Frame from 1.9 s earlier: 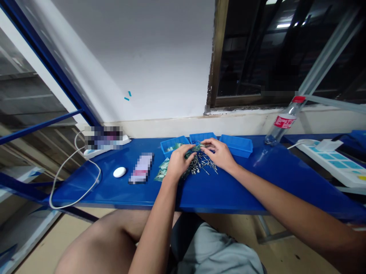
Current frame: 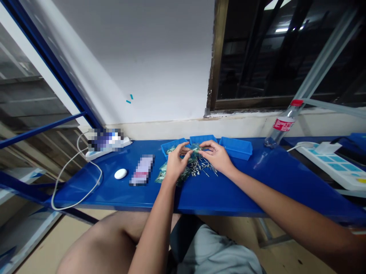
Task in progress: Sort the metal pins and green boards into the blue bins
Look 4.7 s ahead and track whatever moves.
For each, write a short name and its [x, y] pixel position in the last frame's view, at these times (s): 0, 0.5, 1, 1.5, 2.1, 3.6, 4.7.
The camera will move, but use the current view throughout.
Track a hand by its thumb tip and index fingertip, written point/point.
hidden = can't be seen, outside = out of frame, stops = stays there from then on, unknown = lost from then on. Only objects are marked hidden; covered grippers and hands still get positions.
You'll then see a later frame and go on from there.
left hand: [192, 151]/[191, 144] [200, 160]/[201, 152] [196, 152]/[194, 149] [196, 152]/[196, 153] [197, 153]/[197, 148] [197, 155]/[196, 150] [189, 146]/[190, 146]
right hand: [199, 152]/[200, 146] [200, 151]/[203, 142] [198, 155]/[199, 151] [198, 155]/[197, 149] [202, 150]/[203, 148] [203, 152]/[199, 153] [198, 164]/[194, 165]

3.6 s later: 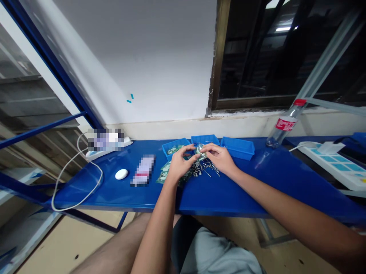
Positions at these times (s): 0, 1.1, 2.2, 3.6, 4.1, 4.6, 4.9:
left hand: [199, 155]/[197, 149] [191, 146]/[191, 146] [194, 156]/[199, 152] [199, 155]/[201, 154] [198, 155]/[200, 153] stops
right hand: [205, 152]/[201, 153] [199, 163]/[196, 165] [200, 153]/[202, 151] [201, 156]/[198, 154] stops

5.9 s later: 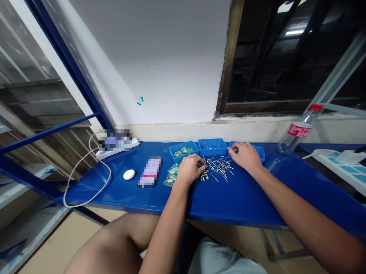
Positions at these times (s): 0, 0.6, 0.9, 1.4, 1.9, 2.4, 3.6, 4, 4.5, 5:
thin metal pin: hidden hidden hidden [207, 160] [208, 158] [207, 157] [207, 157] [210, 157] [208, 158] [231, 147]
left hand: [207, 166]/[204, 164] [206, 166]/[206, 166] [206, 161]/[207, 160] [207, 164]/[207, 159] [207, 163]/[208, 158] [208, 160]/[209, 152] [206, 161]/[209, 153] [210, 159]/[209, 158] [206, 161]/[210, 159] [209, 166]/[208, 161]
right hand: [229, 148]/[231, 152] [212, 163]/[210, 161] [211, 161]/[207, 161] [209, 161]/[211, 160] [212, 162]/[208, 159] [212, 160]/[208, 159] [210, 160]/[209, 159] [212, 160]/[208, 158] [210, 160]/[209, 158] [231, 148]/[230, 149]

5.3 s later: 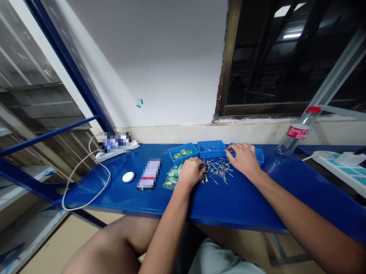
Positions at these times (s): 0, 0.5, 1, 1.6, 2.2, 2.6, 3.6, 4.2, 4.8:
right hand: [227, 151]/[228, 152] [210, 164]/[207, 164] [211, 162]/[207, 162] [211, 164]/[209, 161] [211, 162]/[209, 162] [211, 164]/[208, 161] [226, 152]/[226, 152] [211, 164]/[208, 164] [213, 160]/[207, 158]

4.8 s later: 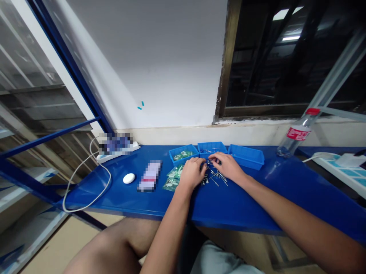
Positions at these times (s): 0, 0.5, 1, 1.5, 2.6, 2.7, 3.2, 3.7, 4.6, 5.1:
thin metal pin: hidden [207, 159] [208, 157] [207, 158] [209, 160] [209, 159] [208, 162] [207, 161] [228, 148] hidden
left hand: [206, 165]/[208, 162] [206, 164]/[209, 160] [208, 162]/[211, 159] [205, 161]/[208, 160] [210, 161]/[208, 152] [209, 162]/[208, 152] [208, 165]/[208, 156] [207, 161]/[205, 152] [207, 169]/[208, 166] [205, 168]/[206, 168]
right hand: [213, 161]/[208, 160] [211, 161]/[209, 157] [212, 159]/[209, 158] [210, 162]/[209, 157] [212, 162]/[209, 161] [211, 163]/[208, 162] [210, 163]/[208, 164] [211, 163]/[208, 163] [228, 149]/[227, 149] [220, 152]/[217, 150]

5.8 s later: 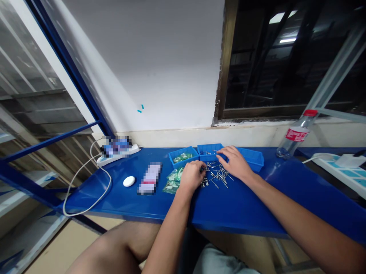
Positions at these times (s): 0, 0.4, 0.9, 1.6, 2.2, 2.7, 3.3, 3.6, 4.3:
left hand: [204, 171]/[207, 169] [206, 165]/[209, 163] [205, 166]/[209, 162] [204, 166]/[207, 163] [208, 169]/[210, 163] [208, 166]/[211, 164] stops
right hand: [219, 156]/[215, 154] [213, 163]/[210, 161] [211, 165]/[209, 164] [211, 171]/[208, 173] [209, 165]/[209, 162] [210, 164]/[208, 166] [212, 165]/[210, 164] stops

